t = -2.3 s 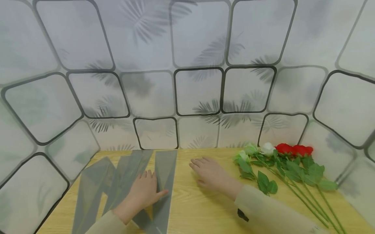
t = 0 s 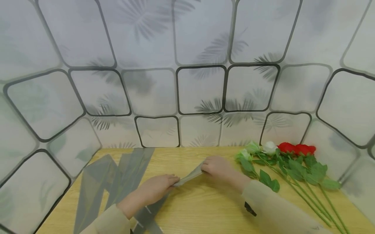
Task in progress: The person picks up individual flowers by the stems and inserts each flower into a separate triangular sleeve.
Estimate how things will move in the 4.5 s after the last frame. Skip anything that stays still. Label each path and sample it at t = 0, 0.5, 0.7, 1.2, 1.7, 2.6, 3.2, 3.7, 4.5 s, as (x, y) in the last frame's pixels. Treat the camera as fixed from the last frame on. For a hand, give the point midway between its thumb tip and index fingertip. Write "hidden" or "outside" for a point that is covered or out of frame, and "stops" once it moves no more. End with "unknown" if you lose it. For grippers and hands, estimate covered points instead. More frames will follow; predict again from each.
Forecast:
gray translucent triangular sleeve: (177, 185) (181, 183) (182, 184) (194, 181) (196, 181) (192, 194) (196, 203) (196, 202) (198, 200)
left hand: (177, 184) (181, 182) (187, 181) (193, 182) (193, 182) (211, 175) (218, 178) stops
right hand: (203, 171) (213, 172) (214, 174) (214, 177) (220, 175) (220, 172) (216, 174) (222, 170) (219, 174)

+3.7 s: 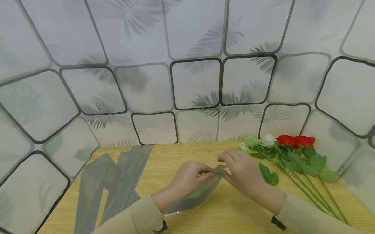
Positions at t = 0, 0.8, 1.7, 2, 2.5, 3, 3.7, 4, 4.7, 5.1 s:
right hand: (219, 166) (216, 169) (218, 174) (221, 174) (227, 178) (229, 180) (233, 173) (246, 163) (264, 169) (261, 168)

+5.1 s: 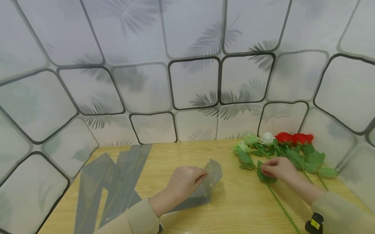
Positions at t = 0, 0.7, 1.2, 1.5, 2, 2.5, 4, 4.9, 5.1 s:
pale green rose: (264, 175) (264, 175) (263, 177) (262, 176) (261, 174) (254, 167) (249, 137) (260, 125) (260, 127)
right hand: (261, 166) (256, 168) (254, 174) (257, 171) (256, 168) (251, 157) (254, 118) (277, 103) (278, 105)

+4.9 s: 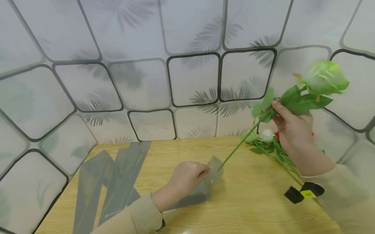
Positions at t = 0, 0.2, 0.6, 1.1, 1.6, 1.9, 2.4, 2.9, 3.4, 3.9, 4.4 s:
gray translucent triangular sleeve: (193, 198) (194, 200) (194, 200) (193, 198) (189, 198) (187, 198) (184, 194) (182, 193) (179, 193) (177, 192) (176, 190)
pale green rose: (261, 120) (260, 123) (261, 124) (254, 129) (238, 141) (231, 148) (222, 156) (215, 161) (206, 167) (204, 167) (204, 163)
left hand: (209, 172) (211, 173) (211, 170) (213, 165) (211, 161) (210, 159) (209, 156) (211, 153) (212, 154) (209, 153) (206, 149)
right hand: (277, 98) (278, 101) (282, 102) (271, 110) (249, 124) (243, 130) (232, 141) (224, 149) (218, 152) (218, 152) (236, 150)

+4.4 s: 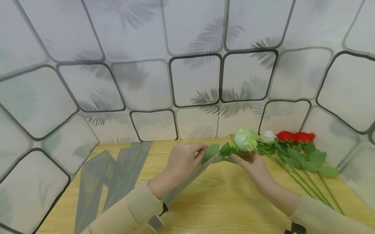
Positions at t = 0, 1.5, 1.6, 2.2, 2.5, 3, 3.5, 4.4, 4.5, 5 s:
gray translucent triangular sleeve: (177, 190) (179, 186) (179, 186) (182, 186) (179, 187) (179, 186) (180, 182) (157, 165) (157, 163) (156, 172)
pale green rose: (205, 163) (203, 163) (202, 163) (204, 162) (202, 161) (204, 159) (204, 156) (173, 161) (173, 159) (171, 166)
left hand: (207, 149) (210, 149) (210, 148) (211, 145) (211, 146) (211, 145) (213, 143) (212, 146) (213, 146) (215, 149)
right hand: (237, 151) (237, 142) (236, 142) (231, 146) (230, 147) (230, 151) (226, 153) (215, 163) (214, 163) (211, 164)

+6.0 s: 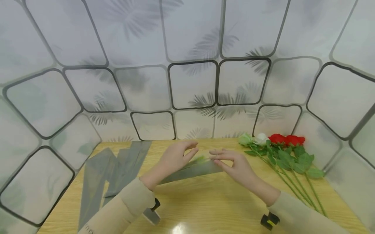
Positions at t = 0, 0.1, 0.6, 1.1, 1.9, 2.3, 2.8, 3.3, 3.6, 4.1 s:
gray translucent triangular sleeve: (171, 177) (170, 176) (171, 180) (176, 175) (180, 175) (179, 177) (179, 182) (173, 183) (168, 183) (159, 184)
pale green rose: (183, 168) (182, 168) (184, 165) (184, 154) (181, 155) (181, 157) (180, 161) (173, 165) (168, 166) (161, 167)
left hand: (199, 148) (193, 150) (185, 166) (185, 157) (182, 153) (180, 154) (172, 159) (166, 162) (162, 163) (156, 164)
right hand: (211, 159) (212, 158) (217, 147) (217, 148) (188, 174) (184, 177) (185, 177) (179, 176) (175, 177) (168, 180)

